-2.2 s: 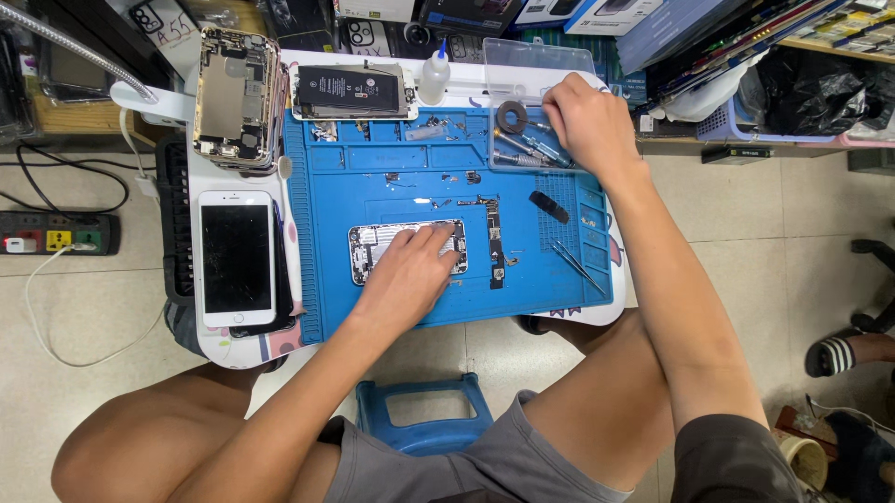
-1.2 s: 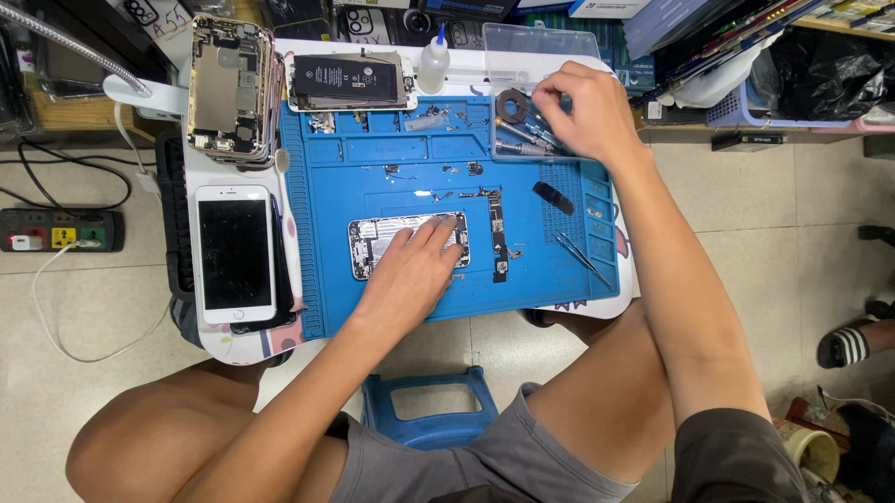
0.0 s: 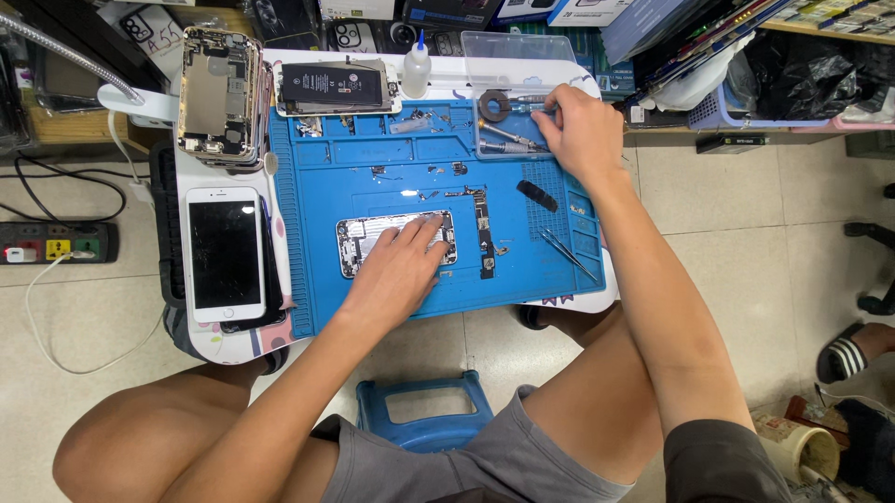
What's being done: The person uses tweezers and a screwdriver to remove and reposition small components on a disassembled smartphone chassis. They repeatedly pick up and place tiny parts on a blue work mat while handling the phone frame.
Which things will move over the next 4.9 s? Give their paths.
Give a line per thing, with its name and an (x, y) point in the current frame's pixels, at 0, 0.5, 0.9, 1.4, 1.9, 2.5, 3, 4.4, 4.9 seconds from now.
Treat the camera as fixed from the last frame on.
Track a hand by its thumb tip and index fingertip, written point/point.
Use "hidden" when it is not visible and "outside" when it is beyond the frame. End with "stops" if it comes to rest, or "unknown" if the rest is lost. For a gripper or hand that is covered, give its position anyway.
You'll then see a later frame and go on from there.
grey-handled precision screwdriver: hidden hidden (619, 166) (536, 261) (586, 234) (552, 222) (513, 224) (479, 232) (472, 238)
left hand: (432, 278)/(441, 246) (429, 280)/(441, 250) (455, 250)/(457, 236) (508, 298)/(514, 308) (494, 267)/(485, 268) (431, 260)/(432, 252) (431, 265)/(439, 249) stops
right hand: (536, 114)/(551, 111) (536, 116)/(543, 118) (647, 106)/(612, 105) (594, 208)/(543, 219) (628, 190)/(590, 213) (586, 187)/(536, 199) (536, 208)/(484, 222) (460, 239)/(461, 236) (456, 245)/(459, 242)

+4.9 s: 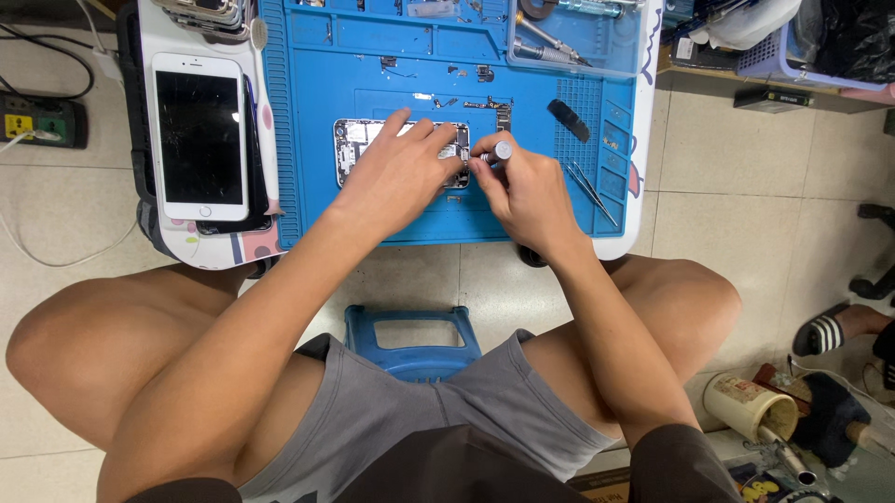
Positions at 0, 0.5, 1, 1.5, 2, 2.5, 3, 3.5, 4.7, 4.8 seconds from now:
grey-handled precision screwdriver: (494, 155) (500, 168) (487, 167) (495, 162) (490, 163) (490, 165) (492, 165) (520, 146) (577, 40) (577, 40)
right hand: (474, 160)/(478, 158) (480, 160)/(488, 138) (481, 152)/(480, 139) (495, 163)/(487, 147) (493, 159)/(481, 144) (493, 154)/(483, 146) (496, 158)/(485, 144) (530, 136)/(518, 127) (624, 42)/(618, 37) (615, 93)/(613, 92)

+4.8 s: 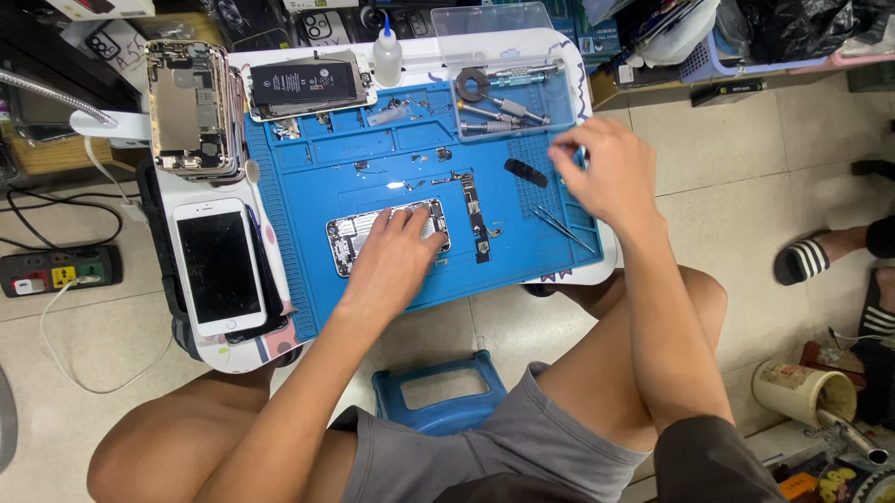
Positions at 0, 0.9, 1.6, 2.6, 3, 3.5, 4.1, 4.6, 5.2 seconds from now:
curved metal tweezers: (564, 229) (528, 255) (473, 224) stops
right hand: (554, 148)/(553, 147) (500, 242)/(505, 224) (454, 228)/(452, 229) stops

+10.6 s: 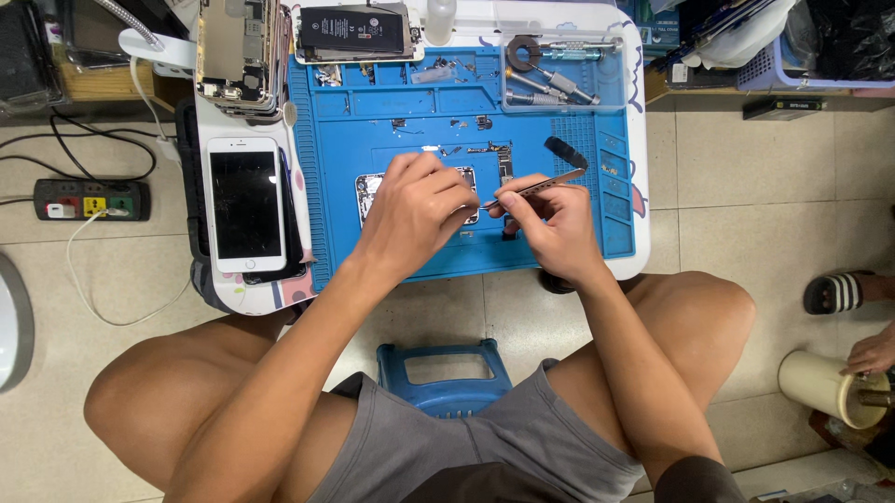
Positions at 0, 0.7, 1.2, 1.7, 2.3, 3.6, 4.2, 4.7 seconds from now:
curved metal tweezers: (538, 186) (554, 233) (551, 237) (551, 237) (551, 241) (450, 268) (450, 266) (465, 271)
tiny phone component: (480, 205) (480, 205) (482, 204) (490, 197) (488, 201) (410, 252) stops
left hand: (469, 206)/(469, 208) (475, 203)/(479, 204) (473, 207)/(478, 205) (483, 205)/(486, 200) (486, 208)/(488, 201) (394, 221)/(410, 209) (390, 225)/(409, 210) (387, 232)/(409, 210)
right hand: (502, 195)/(492, 202) (512, 226)/(512, 216) (507, 224)/(501, 221) (507, 217)/(498, 216) (511, 220)/(503, 219) (429, 260)/(425, 256) (429, 260)/(425, 254) (438, 264)/(434, 260)

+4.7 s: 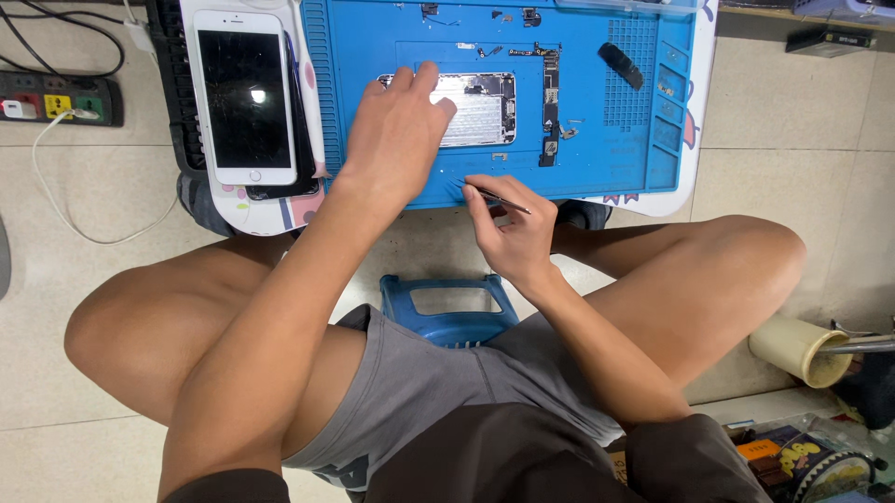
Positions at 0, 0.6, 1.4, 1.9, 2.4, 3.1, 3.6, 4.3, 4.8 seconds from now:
grey-handled precision screwdriver: outside outside outside outside outside outside outside outside (599, 91)
curved metal tweezers: (496, 198) (803, 35) (710, 58) (762, 69) (646, 77) (613, 63) (609, 76) stops
left hand: (405, 149)/(432, 124) (489, 121)/(488, 105) (494, 118)/(491, 127) (496, 127)/(501, 123) (502, 128)/(501, 111) (501, 125)/(494, 120) (496, 131)/(498, 130) (509, 122)/(511, 127) (531, 79)/(542, 61)
right hand: (470, 187)/(465, 183) (770, 10)/(757, 9) (681, 38)/(674, 46) (728, 38)/(734, 39) (635, 66)/(633, 45) (627, 89)/(606, 74) outside outside (622, 97)/(612, 98)

